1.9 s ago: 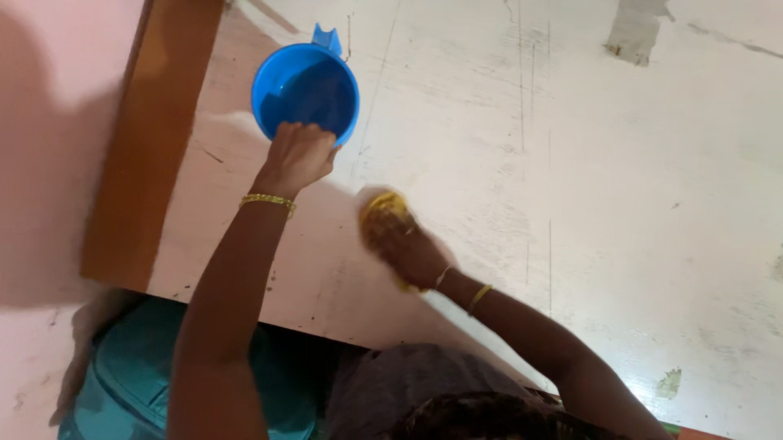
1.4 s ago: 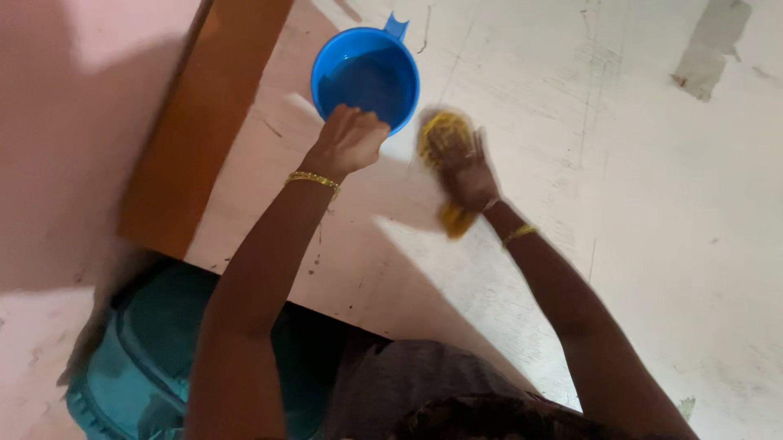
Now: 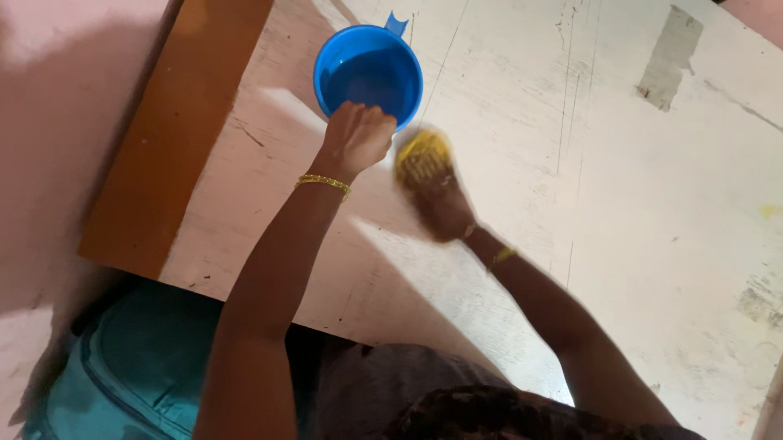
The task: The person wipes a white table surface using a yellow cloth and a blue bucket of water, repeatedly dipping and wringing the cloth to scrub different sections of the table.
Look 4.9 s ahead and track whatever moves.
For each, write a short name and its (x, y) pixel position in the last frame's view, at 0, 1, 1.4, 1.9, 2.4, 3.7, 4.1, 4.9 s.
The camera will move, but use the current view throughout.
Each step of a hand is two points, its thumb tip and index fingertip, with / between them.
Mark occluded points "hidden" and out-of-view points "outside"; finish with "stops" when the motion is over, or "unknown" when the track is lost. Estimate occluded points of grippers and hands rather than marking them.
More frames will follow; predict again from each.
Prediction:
blue plastic mug: (368, 79) (353, 77) (436, 131) (467, 134) (468, 136) (467, 138) (471, 136) (474, 130)
yellow cloth: (425, 166) (415, 261) (491, 202) (499, 198) (554, 126) (598, 223) (587, 239) (582, 236)
left hand: (381, 132)/(379, 136) (373, 130)/(365, 134) (427, 181)/(428, 189) (459, 178)/(459, 185) (478, 195)/(459, 185) (493, 186)/(470, 183) (496, 183)/(475, 179) (497, 179)/(482, 170)
right hand: (408, 207)/(398, 174) (419, 289)/(400, 266) (490, 218)/(485, 185) (494, 210)/(490, 178) (538, 139)/(552, 102) (586, 215)/(609, 207) (575, 231)/(597, 220) (572, 227)/(592, 218)

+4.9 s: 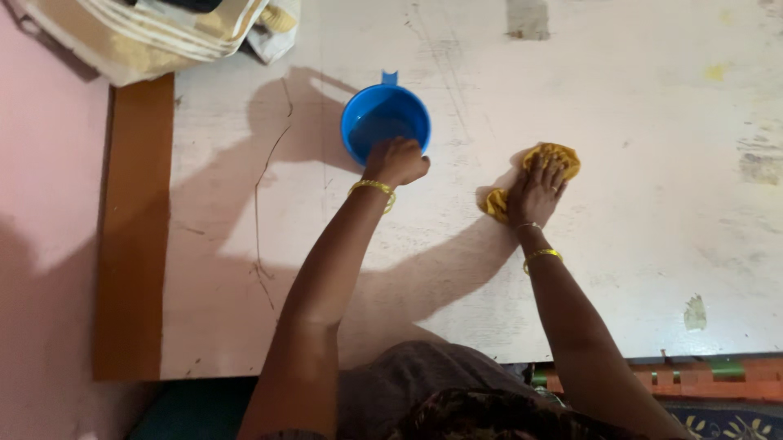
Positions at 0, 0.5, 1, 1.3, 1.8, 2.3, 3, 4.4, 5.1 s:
yellow cloth: (540, 172) (537, 165) (438, 186) (478, 163) (447, 173) (508, 116) (436, 139) (511, 183) (460, 106)
left hand: (424, 158)/(413, 157) (414, 153)/(410, 148) (409, 158)/(407, 154) stops
right hand: (524, 168)/(542, 152) (518, 163)/(536, 143) (428, 210)/(430, 179) (486, 167)/(483, 135) (447, 190)/(447, 160) (500, 131)/(516, 94) (431, 152)/(426, 120) (476, 182)/(517, 165) (445, 107)/(462, 79)

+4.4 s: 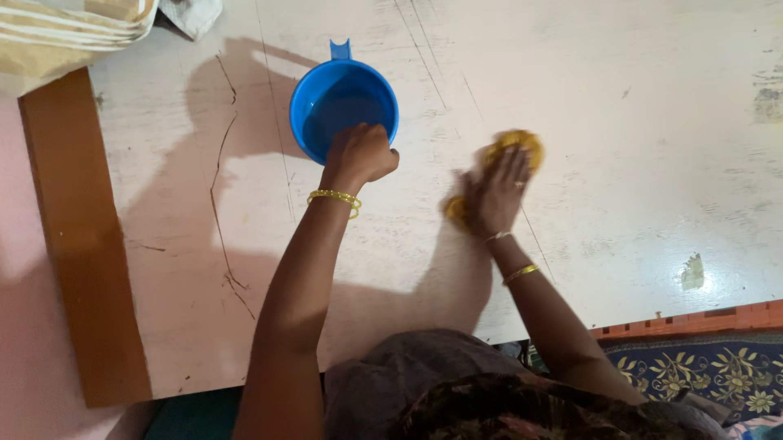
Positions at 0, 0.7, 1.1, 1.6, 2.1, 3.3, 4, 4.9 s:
yellow cloth: (504, 165) (438, 79) (491, 106) (411, 187) (478, 75) (393, 219) (547, 122) (538, 109)
right hand: (464, 168)/(510, 143) (421, 84)/(437, 47) (461, 108)/(499, 84) (412, 198)/(396, 167) (466, 82)/(467, 43) (397, 241)/(384, 214) (541, 122)/(561, 95) (516, 122)/(551, 90)

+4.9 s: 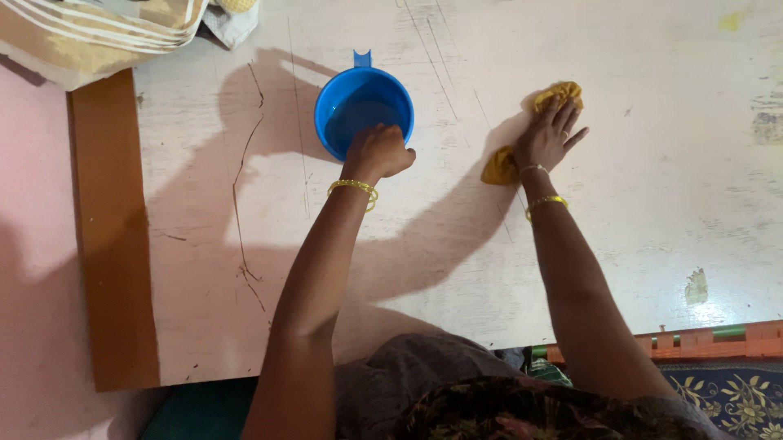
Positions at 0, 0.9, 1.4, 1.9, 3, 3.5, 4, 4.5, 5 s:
blue plastic mug: (365, 115) (366, 117) (366, 117) (365, 120) (363, 118) (362, 119) (362, 123) (366, 120) (344, 109)
yellow cloth: (546, 119) (562, 108) (421, 120) (467, 72) (427, 137) (525, 84) (501, 169) (435, 136) (447, 88)
left hand: (408, 152)/(394, 145) (411, 152)/(397, 149) (411, 152)/(398, 145) (409, 156)/(397, 150) (406, 153)/(396, 154) (409, 154)/(394, 150) (412, 156)/(395, 158) (414, 157)/(399, 153) (372, 157)/(369, 157)
right hand: (524, 130)/(559, 101) (554, 113)/(568, 83) (411, 138)/(410, 108) (465, 83)/(467, 43) (417, 157)/(420, 114) (501, 94)/(535, 57) (474, 182)/(505, 153) (426, 153)/(436, 114) (432, 93)/(446, 60)

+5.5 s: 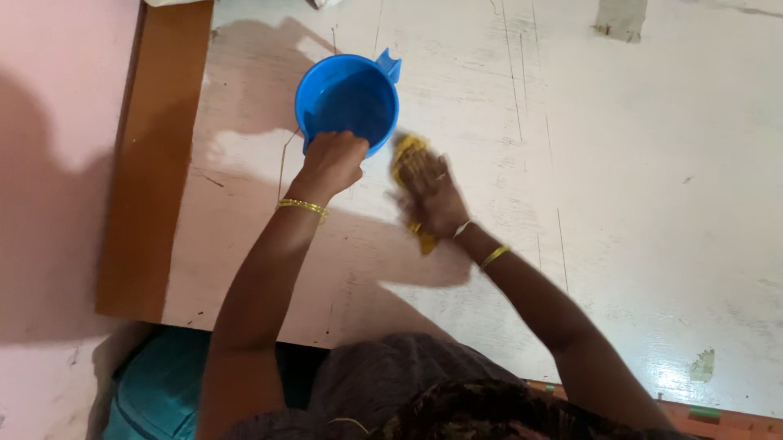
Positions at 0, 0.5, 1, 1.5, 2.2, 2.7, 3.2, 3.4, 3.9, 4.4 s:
blue plastic mug: (347, 106) (358, 97) (360, 93) (359, 92) (360, 94) (361, 95) (361, 95) (361, 96) (363, 100) (366, 101)
yellow cloth: (414, 175) (436, 159) (456, 144) (458, 143) (448, 143) (346, 223) (472, 176) (364, 223) (460, 187) (454, 236)
left hand: (350, 161)/(353, 160) (370, 145)/(369, 141) (371, 139)/(371, 136) (368, 139)/(367, 134) (367, 137)/(368, 139) (366, 140)/(366, 143) (368, 145)/(363, 147) (368, 144)/(363, 147) (369, 143)/(366, 146) (374, 146)/(367, 145)
right hand: (403, 207)/(404, 168) (432, 169)/(430, 136) (446, 151)/(456, 119) (445, 149)/(456, 119) (439, 157)/(456, 121) (347, 226)/(338, 201) (458, 190)/(476, 163) (372, 244)/(361, 216) (449, 201)/(463, 172) (455, 249)/(463, 221)

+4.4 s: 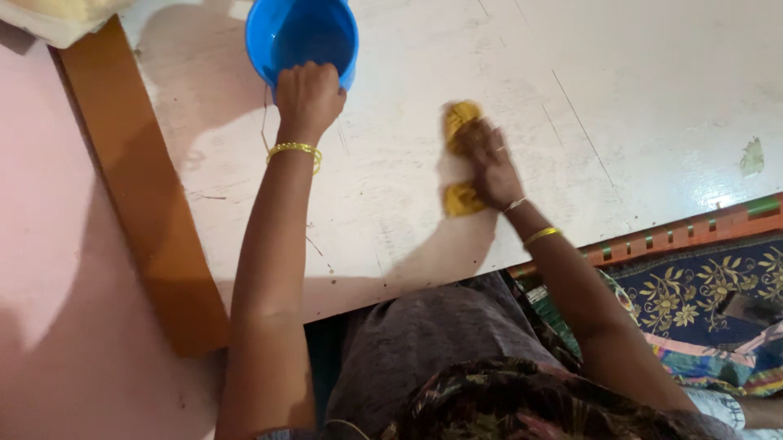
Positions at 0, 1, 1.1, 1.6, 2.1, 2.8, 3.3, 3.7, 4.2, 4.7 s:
blue plastic mug: (302, 39) (310, 60) (310, 61) (307, 66) (307, 41) (298, 25) (306, 20) (301, 11) (299, 18) (272, 63)
yellow cloth: (464, 145) (530, 157) (497, 165) (490, 203) (477, 173) (538, 75) (395, 82) outside outside (457, 79)
left hand: (336, 87)/(327, 89) (341, 77)/(332, 69) (339, 80)/(328, 73) (337, 80)/(323, 65) (341, 84)/(324, 81) (331, 79)/(321, 75) (339, 66)/(340, 71) (339, 59)/(336, 65) (335, 68)/(328, 71) (396, 72)/(378, 40)
right hand: (470, 158)/(466, 126) (511, 173)/(539, 141) (473, 191)/(495, 152) (489, 241)/(495, 192) (476, 191)/(469, 157) (537, 91)/(541, 50) (406, 92)/(375, 68) outside outside (470, 129)/(450, 85)

